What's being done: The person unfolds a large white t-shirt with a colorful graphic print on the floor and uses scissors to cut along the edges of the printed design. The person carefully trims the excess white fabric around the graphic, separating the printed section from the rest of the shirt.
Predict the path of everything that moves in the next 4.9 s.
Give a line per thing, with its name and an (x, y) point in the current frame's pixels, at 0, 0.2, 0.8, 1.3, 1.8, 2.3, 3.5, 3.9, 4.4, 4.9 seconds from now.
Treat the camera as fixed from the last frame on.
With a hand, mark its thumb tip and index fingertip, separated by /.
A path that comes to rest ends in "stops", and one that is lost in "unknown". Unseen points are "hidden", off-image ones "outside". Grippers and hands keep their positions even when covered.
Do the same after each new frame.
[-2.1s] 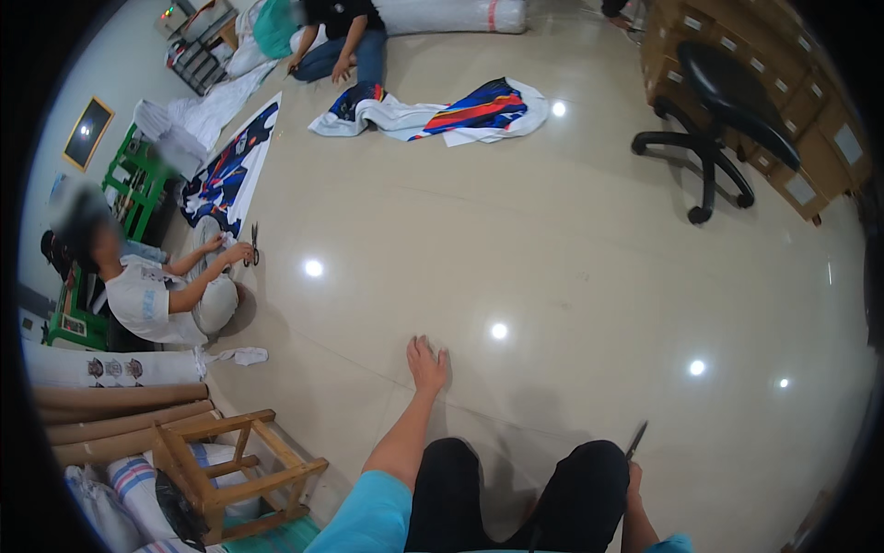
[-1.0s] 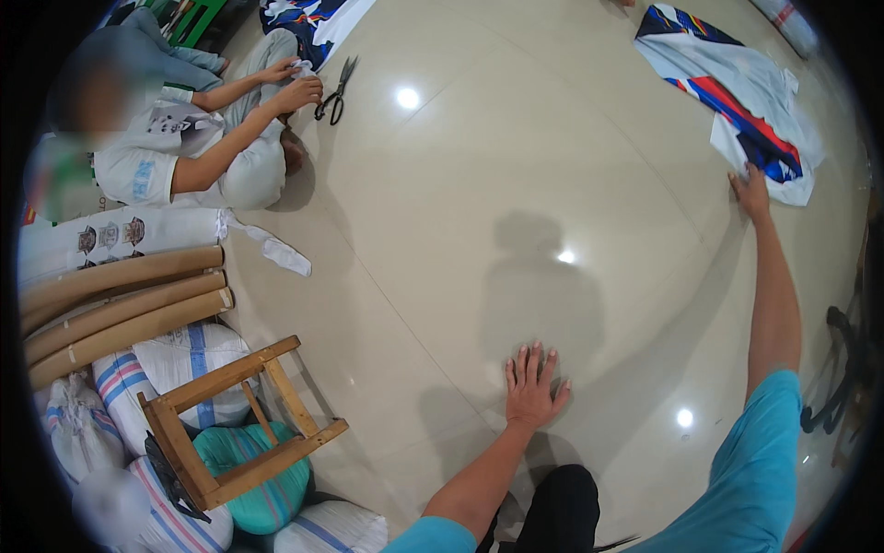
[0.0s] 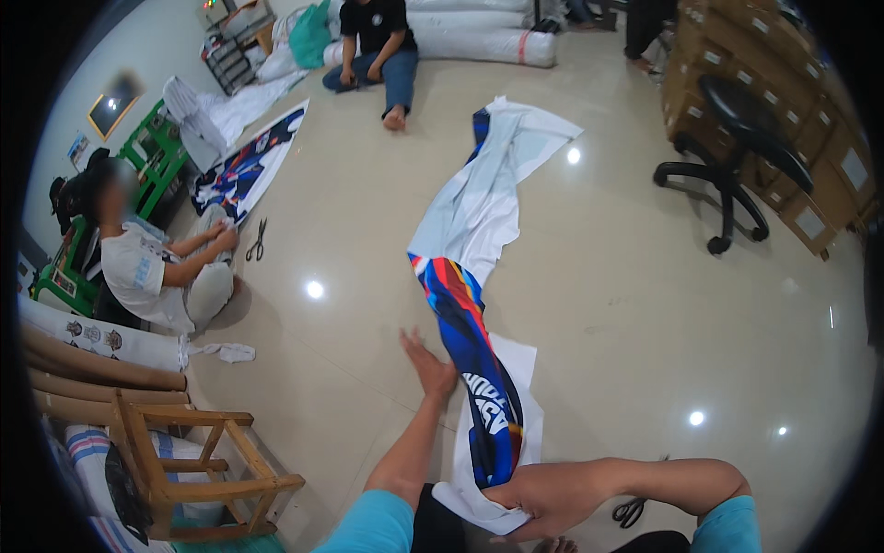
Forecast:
white fabric with colorful jersey print: (459, 290) (582, 434) hidden outside outside outside (610, 528) (644, 537) (648, 513) (563, 399)
left hand: (452, 345)/(443, 331) (530, 354)/(531, 339) (227, 445)/(234, 424) (459, 488)/(454, 410) (488, 517)/(497, 497) (338, 400)/(347, 386) (86, 180)/(94, 162) (116, 208)/(122, 187) (149, 167)/(160, 147) (278, 119)/(279, 113)
right hand: (499, 541)/(495, 519) outside unknown

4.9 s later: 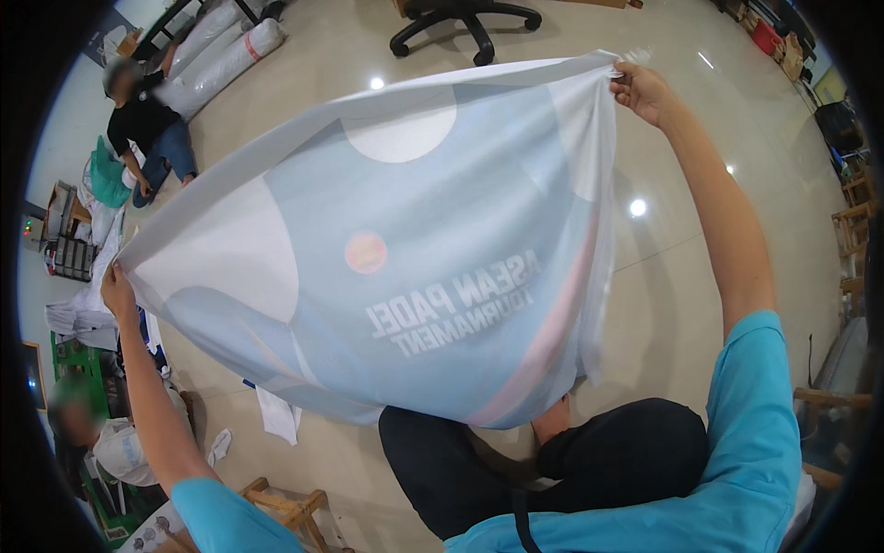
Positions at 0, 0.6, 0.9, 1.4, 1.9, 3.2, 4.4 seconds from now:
white fabric with colorful jersey print: (401, 270) (431, 292) (431, 292) (403, 291) (402, 268) (412, 309) (447, 371)
black tailor scissors: hidden hidden hidden hidden (562, 328) (632, 365) (632, 365)
left hand: (114, 261)/(113, 257) (289, 334)/(263, 320) (378, 400)/(360, 407) (332, 392)/(331, 400) (312, 383)/(320, 372) (294, 479)/(279, 459) (259, 469)/(247, 451)
right hand: (613, 63)/(610, 68) (613, 245)/(616, 241) (596, 312)/(608, 302) (572, 309)/(581, 307) (547, 302)/(554, 287) (539, 317)/(544, 313) (685, 367)/(708, 330)

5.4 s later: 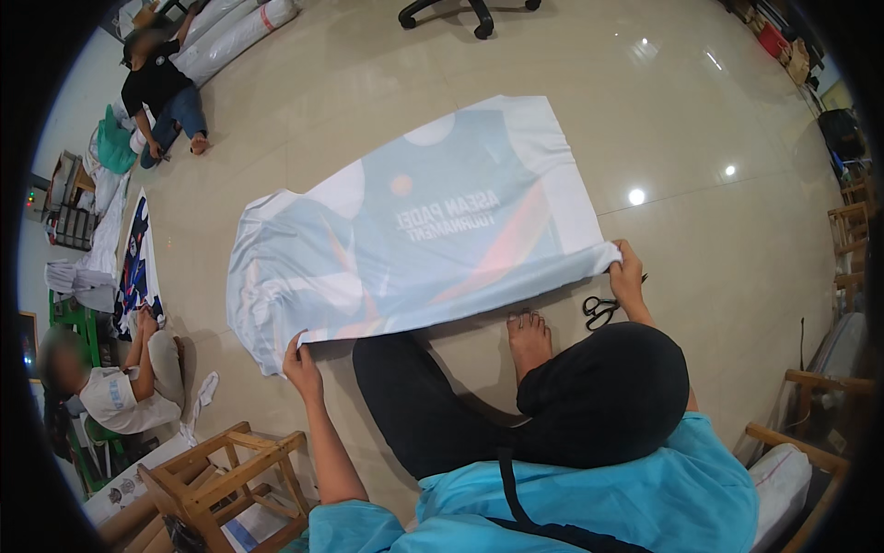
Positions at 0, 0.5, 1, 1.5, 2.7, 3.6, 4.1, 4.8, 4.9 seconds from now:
white fabric with colorful jersey print: (414, 235) (370, 127) (395, 219) (380, 224) (386, 253) (398, 234) (396, 233) (389, 232) (402, 227)
left hand: (304, 346)/(303, 333) (163, 207)/(167, 207) (230, 371)/(221, 351) (284, 348)/(280, 333) (276, 390)/(278, 382) (274, 276)/(273, 282) (289, 285)/(272, 280) (303, 284)/(276, 269) (347, 276)/(322, 262)
right hand: (613, 258)/(607, 249) outside (633, 195)/(623, 182) (568, 266)/(550, 249) (582, 308)/(577, 300) (539, 204)/(553, 214) (538, 203)/(551, 211) (533, 205)/(545, 210) (543, 208)/(554, 211)

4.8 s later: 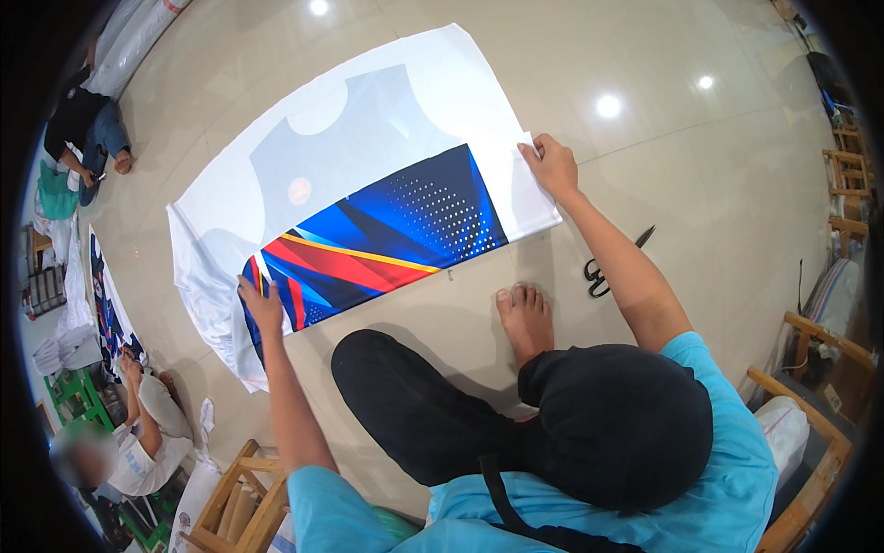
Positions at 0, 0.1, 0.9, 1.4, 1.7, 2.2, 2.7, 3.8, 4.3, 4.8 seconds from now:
black tailor scissors: (610, 267) (610, 267) (625, 259) (633, 279) (568, 294) (529, 285) (529, 277) stops
left hand: (271, 281)/(239, 274) (315, 265)/(285, 254) (480, 241)/(447, 209) (482, 225)/(448, 195) (462, 220)/(423, 198) (447, 231)/(407, 214) (449, 234)/(411, 217) unknown
right hand: (521, 148)/(535, 152) (533, 150)/(546, 152) (598, 267)/(611, 256) (504, 310)/(497, 295) (500, 313)/(489, 299) (528, 296)/(534, 307) (475, 315)/(486, 318) (526, 298)/(536, 309) stops

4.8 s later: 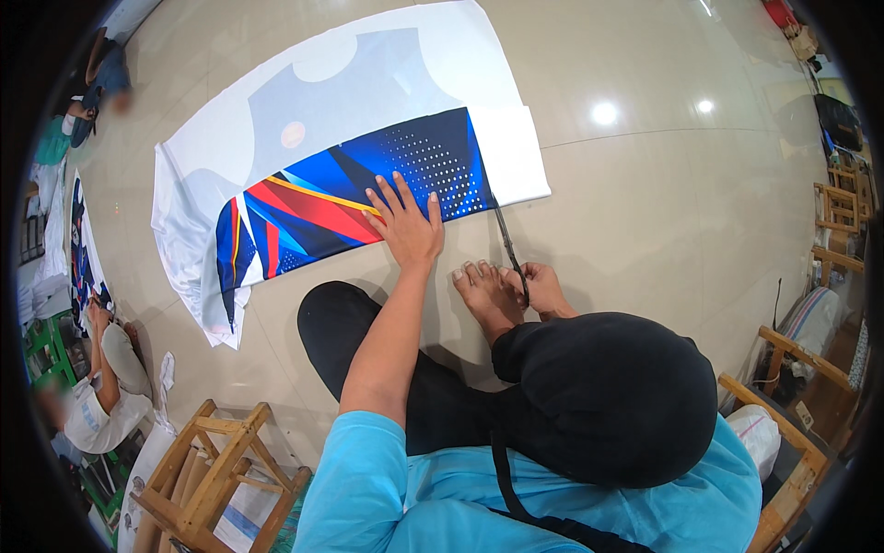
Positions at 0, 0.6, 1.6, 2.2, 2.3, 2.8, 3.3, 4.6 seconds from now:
right hand: (504, 269)/(514, 283) (506, 273)/(514, 285) (503, 264)/(511, 277) (511, 249)/(512, 265) (516, 249)/(516, 267) (514, 284)/(525, 293) (515, 263)/(515, 285) (501, 258)/(511, 275)

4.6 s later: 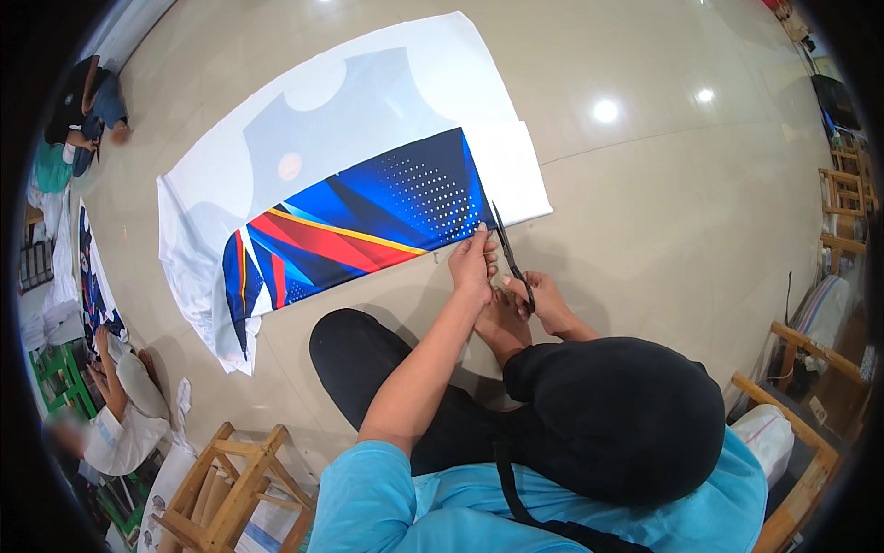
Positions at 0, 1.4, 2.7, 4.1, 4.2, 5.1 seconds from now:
black tailor scissors: (510, 257) (506, 252) (505, 251) (501, 237) (502, 238) (501, 227)
right hand: (505, 279)/(515, 294) (499, 271)/(514, 286) (501, 273)/(514, 287) (495, 256)/(512, 272) (496, 256)/(511, 271) (492, 242)/(507, 256)

